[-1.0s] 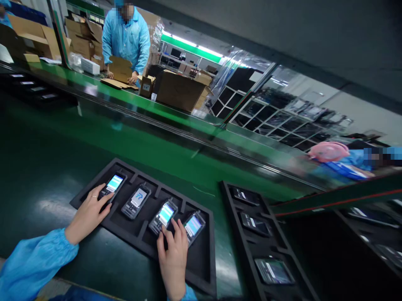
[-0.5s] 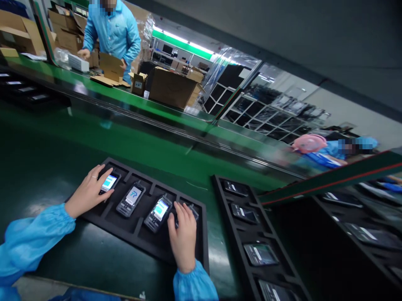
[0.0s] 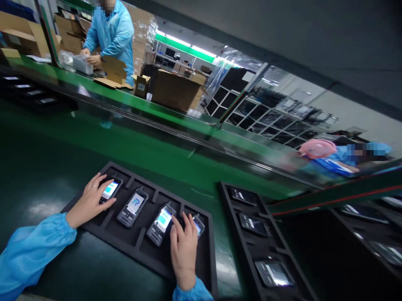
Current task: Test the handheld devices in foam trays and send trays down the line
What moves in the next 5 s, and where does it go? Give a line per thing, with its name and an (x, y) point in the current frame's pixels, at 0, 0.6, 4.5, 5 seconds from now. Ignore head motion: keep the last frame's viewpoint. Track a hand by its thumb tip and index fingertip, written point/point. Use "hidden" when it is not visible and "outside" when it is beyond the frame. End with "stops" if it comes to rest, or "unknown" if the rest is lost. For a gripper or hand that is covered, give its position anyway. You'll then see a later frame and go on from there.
right hand: (174, 227)/(171, 216) (173, 228)/(170, 220) (205, 245)/(200, 233) (199, 243)/(193, 235)

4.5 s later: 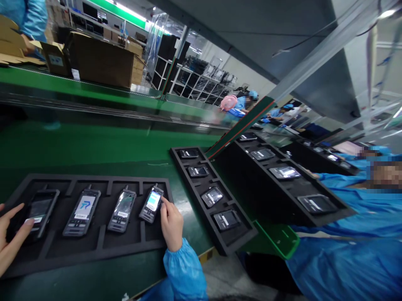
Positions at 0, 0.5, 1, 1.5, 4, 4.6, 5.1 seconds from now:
black handheld device: (40, 213) (40, 213) (40, 213) (40, 213) (40, 213) (40, 213) (69, 239)
black handheld device: (151, 204) (151, 204) (149, 200) (154, 203) (175, 208) stops
black foam tray: (94, 222) (94, 222) (94, 222) (94, 222) hidden (117, 262) (123, 272)
right hand: (165, 205)/(160, 198) (160, 207)/(155, 203) (139, 207)/(156, 188) (155, 214)/(161, 195) unknown

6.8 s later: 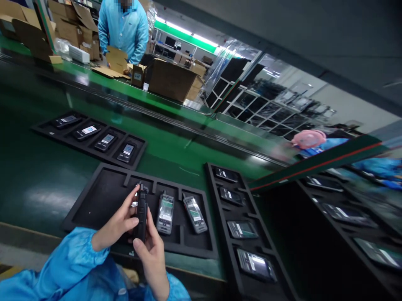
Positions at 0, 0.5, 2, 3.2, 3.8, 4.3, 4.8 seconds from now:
black handheld device: (142, 214) (142, 222) (120, 194) (108, 192) (108, 192) (108, 192) hidden
black handheld device: (165, 213) (165, 213) (165, 213) (133, 204) (130, 203) (123, 202) hidden
left hand: (139, 214)/(137, 186) (141, 232)/(140, 191) (127, 200)/(116, 176) (133, 185)/(139, 186) (128, 182)/(131, 184) (120, 184)/(120, 184) unknown
right hand: (133, 239)/(144, 208) (136, 244)/(146, 212) (156, 232)/(166, 211) (141, 214)/(139, 209) (138, 211)/(140, 206) (146, 209)/(144, 204) (145, 217)/(141, 206)

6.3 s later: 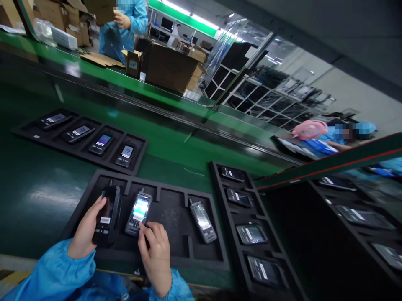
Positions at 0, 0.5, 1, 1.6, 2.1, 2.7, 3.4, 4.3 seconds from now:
black handheld device: (139, 213) (139, 213) (139, 213) (139, 213) (139, 213) (139, 217) (148, 220) (150, 224)
black handheld device: (107, 215) (108, 215) (108, 215) (108, 215) (108, 215) (178, 229) (173, 228) (173, 228)
left hand: (107, 201)/(108, 192) (107, 201)/(108, 192) (108, 201)/(108, 192) (107, 200)/(109, 191) (108, 200)/(109, 192) (142, 209)/(140, 193) (153, 227)/(144, 190) (152, 225)/(145, 194)
right hand: (143, 233)/(138, 225) (148, 228)/(143, 218) (150, 214)/(145, 203) (151, 221)/(146, 214) (159, 223)/(154, 210) (182, 227)/(179, 212) (158, 252)/(160, 242) (153, 249)/(151, 240)

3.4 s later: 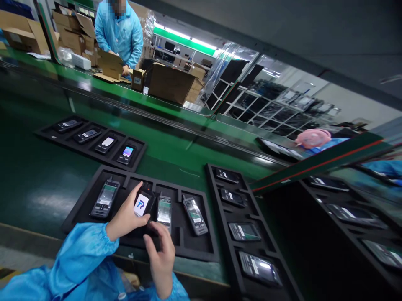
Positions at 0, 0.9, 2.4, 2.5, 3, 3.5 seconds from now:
black handheld device: (143, 205) (144, 207) (143, 217) (143, 217) (143, 216) (140, 210)
left hand: (147, 212)/(141, 182) (145, 208)/(142, 186) (141, 225)/(142, 186) (142, 225)/(142, 186) (143, 226)/(143, 189) (142, 210)/(139, 184)
right hand: (150, 233)/(152, 224) (145, 228)/(144, 218) (135, 236)/(148, 209) (136, 235)/(148, 208) (139, 234)/(147, 208) (151, 226)/(154, 208)

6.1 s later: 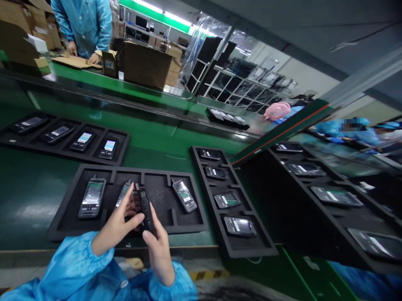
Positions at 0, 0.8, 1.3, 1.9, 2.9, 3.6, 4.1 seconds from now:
black handheld device: (146, 211) (143, 212) (151, 210) (157, 203) stops
black handheld device: (184, 196) (184, 196) (184, 196) (182, 191) (137, 214) (138, 215) (145, 216)
left hand: (142, 211)/(132, 183) (144, 223)/(136, 186) (144, 211)/(137, 183) (140, 201)/(140, 190) (145, 196)/(144, 191) (141, 198)/(135, 183) (147, 229)/(138, 186)
right hand: (143, 230)/(148, 204) (142, 230)/(148, 206) (158, 215)/(153, 199) (180, 197)/(190, 187) (138, 239)/(140, 226) (136, 243)/(145, 207) (140, 242)/(149, 206)

